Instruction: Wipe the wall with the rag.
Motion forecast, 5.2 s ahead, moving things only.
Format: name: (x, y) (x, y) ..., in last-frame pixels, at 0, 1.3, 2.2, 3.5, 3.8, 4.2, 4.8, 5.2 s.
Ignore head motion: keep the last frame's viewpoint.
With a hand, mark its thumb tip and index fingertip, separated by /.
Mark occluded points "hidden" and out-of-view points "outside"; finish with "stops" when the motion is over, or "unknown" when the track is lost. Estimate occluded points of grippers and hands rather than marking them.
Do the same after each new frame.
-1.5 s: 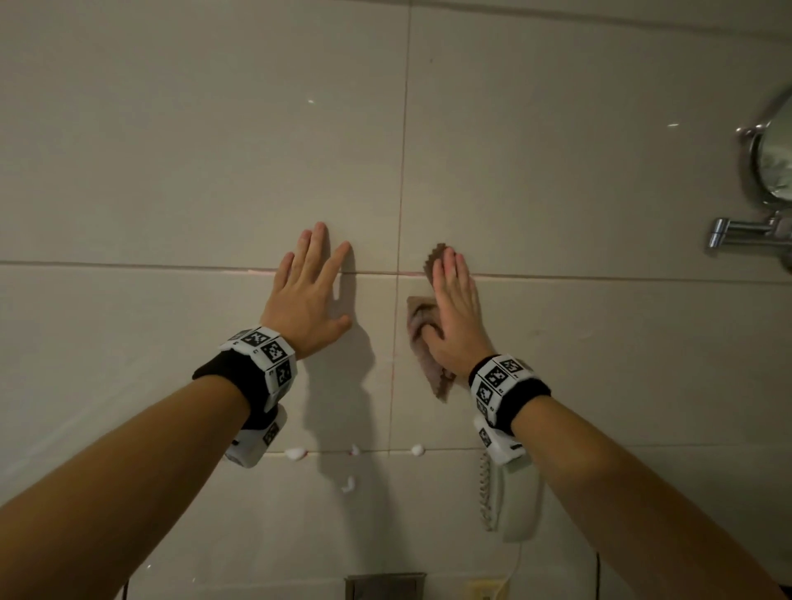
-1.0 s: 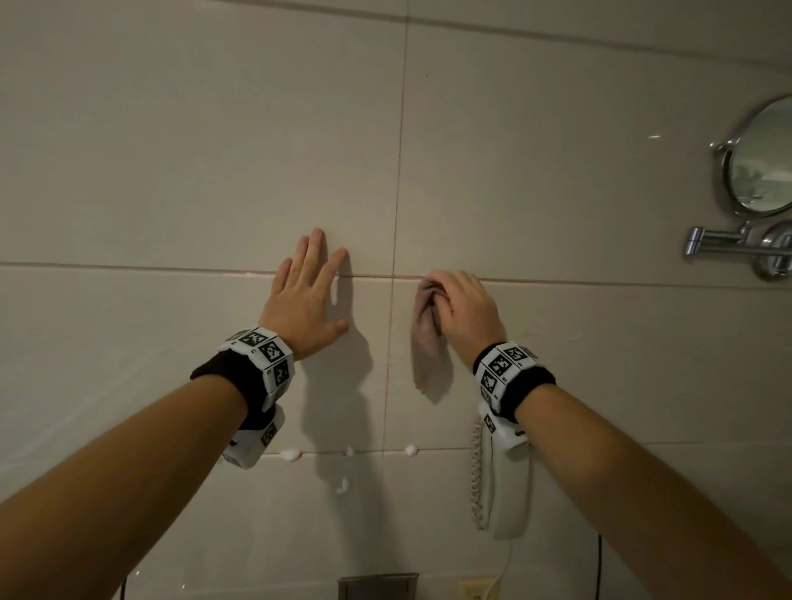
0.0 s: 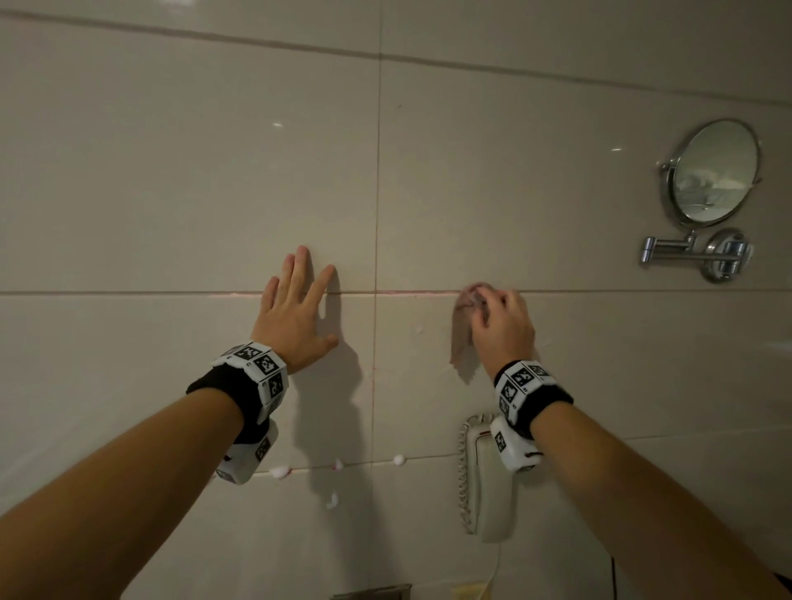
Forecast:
small brownish-pink rag: (467, 319) (362, 322) (231, 319) (286, 346) (352, 342) (368, 330) (465, 332) (498, 336)
left hand: (335, 337)/(326, 263) (259, 331)/(248, 259) (177, 334)/(147, 260) (251, 333)/(252, 331) (325, 328)/(323, 325) (350, 316)/(351, 308) (401, 345)/(413, 298) (407, 349)/(420, 290)
right hand: (477, 311)/(479, 298) (368, 315)/(357, 303) (241, 316)/(221, 301) (303, 326)/(296, 317) (370, 321)/(372, 316) (367, 339)/(378, 318) (477, 331)/(481, 306) (495, 340)/(519, 323)

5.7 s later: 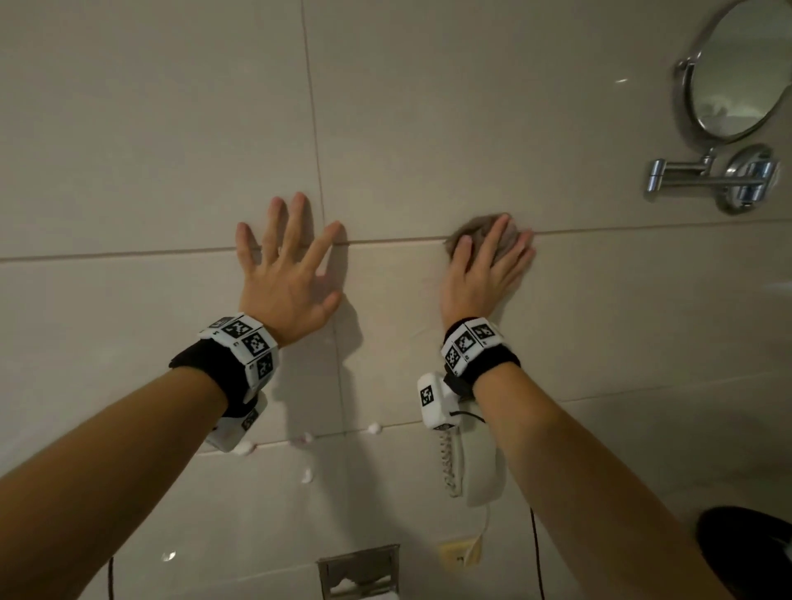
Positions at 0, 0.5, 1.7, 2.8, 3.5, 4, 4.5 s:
small brownish-pink rag: (480, 239) (349, 286) (318, 358) (233, 369) (30, 386) outside outside
left hand: (336, 297)/(331, 226) (266, 326)/(273, 248) (267, 357)/(249, 286) (169, 427)/(170, 357) (11, 466)/outside outside outside
right hand: (465, 238)/(499, 221) (348, 294)/(353, 254) (331, 364)/(301, 336) (247, 373)/(221, 340) (64, 391)/(3, 360) outside outside

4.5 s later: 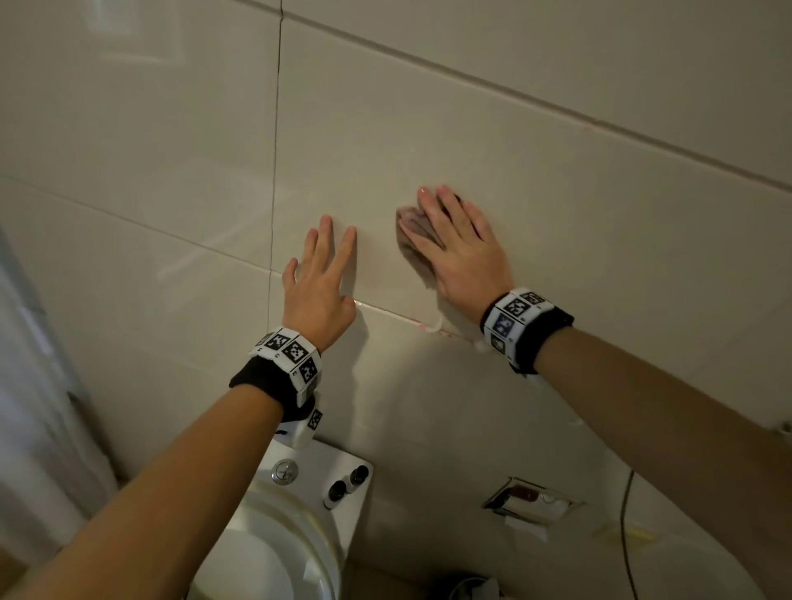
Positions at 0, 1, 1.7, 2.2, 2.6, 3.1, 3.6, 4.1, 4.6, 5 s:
small brownish-pink rag: (418, 235) (430, 320) (519, 351) (573, 369) (621, 384) (696, 407) (676, 445) (690, 449) outside (673, 401)
left hand: (342, 298)/(348, 228) (358, 322)/(365, 251) (427, 351)/(440, 281) (489, 376)/(513, 306) (520, 389)/(544, 318) (640, 414)/(611, 357) (675, 429)/(656, 439) (686, 441)/(685, 430) (692, 403)/(696, 389) (628, 381)/(669, 322)
right hand: (423, 240)/(407, 212) (433, 325)/(419, 318) (530, 356)/(511, 349) (591, 373)/(565, 363) (636, 393)/(611, 384) (702, 411)/(685, 399) (678, 439)/(698, 415) (719, 435)/(701, 424) outside (670, 410)/(657, 402)

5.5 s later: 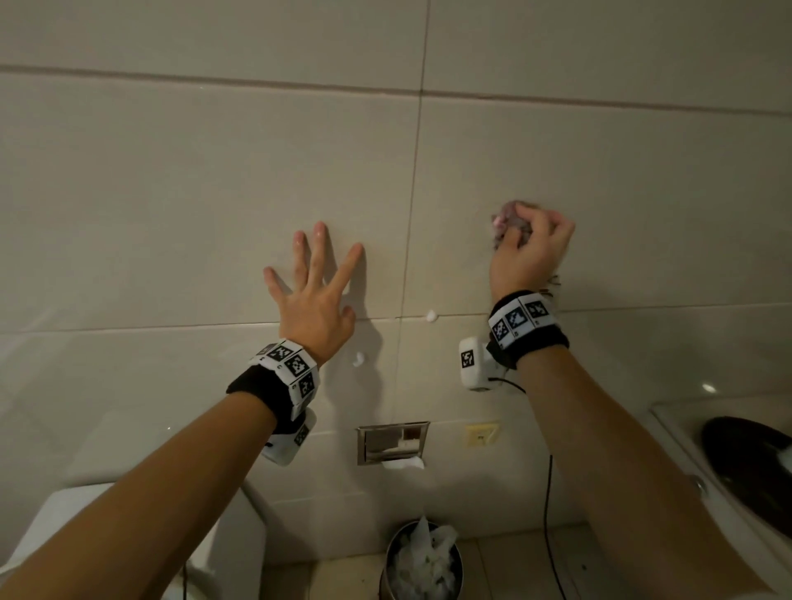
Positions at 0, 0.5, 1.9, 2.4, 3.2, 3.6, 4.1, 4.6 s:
small brownish-pink rag: (511, 224) (450, 334) (332, 344) (260, 348) (114, 357) (73, 362) (251, 365) (377, 386)
left hand: (345, 312)/(354, 244) (332, 328)/(343, 266) (192, 350)/(208, 284) (138, 364)/(147, 295) (40, 377)/(20, 308) (28, 384)/(3, 318) (181, 371)/(177, 308) (288, 355)/(297, 293)
right hand: (517, 230)/(513, 215) (465, 318)/(459, 324) (341, 332)/(344, 326) (268, 334)/(272, 327) (119, 338)/(122, 335) (73, 340)/(81, 340) (258, 349)/(264, 344) (387, 381)/(386, 376)

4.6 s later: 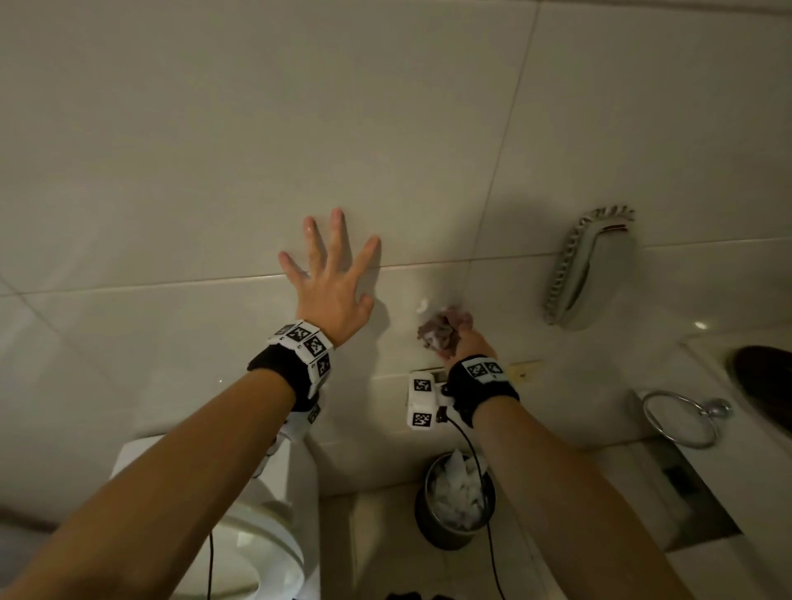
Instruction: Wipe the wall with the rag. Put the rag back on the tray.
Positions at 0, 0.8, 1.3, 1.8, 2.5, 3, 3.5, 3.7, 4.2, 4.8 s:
small brownish-pink rag: (441, 330) (430, 298) (463, 255) (501, 147) (438, 38) (478, 101) (637, 310) (736, 388) outside outside
left hand: (364, 302)/(372, 238) (371, 302)/(380, 238) (386, 281)/(392, 216) (400, 219)/(404, 139) (368, 152)/(343, 51) (394, 134)/(362, 61) (572, 260)/(556, 208) (672, 320)/(656, 264) outside outside
right hand: (452, 324)/(447, 320) (442, 301)/(439, 285) (479, 253)/(470, 238) (517, 151)/(507, 143) (448, 9)/(452, 2) (494, 71)/(504, 60) (664, 293)/(667, 289) (774, 376)/(775, 366) outside outside

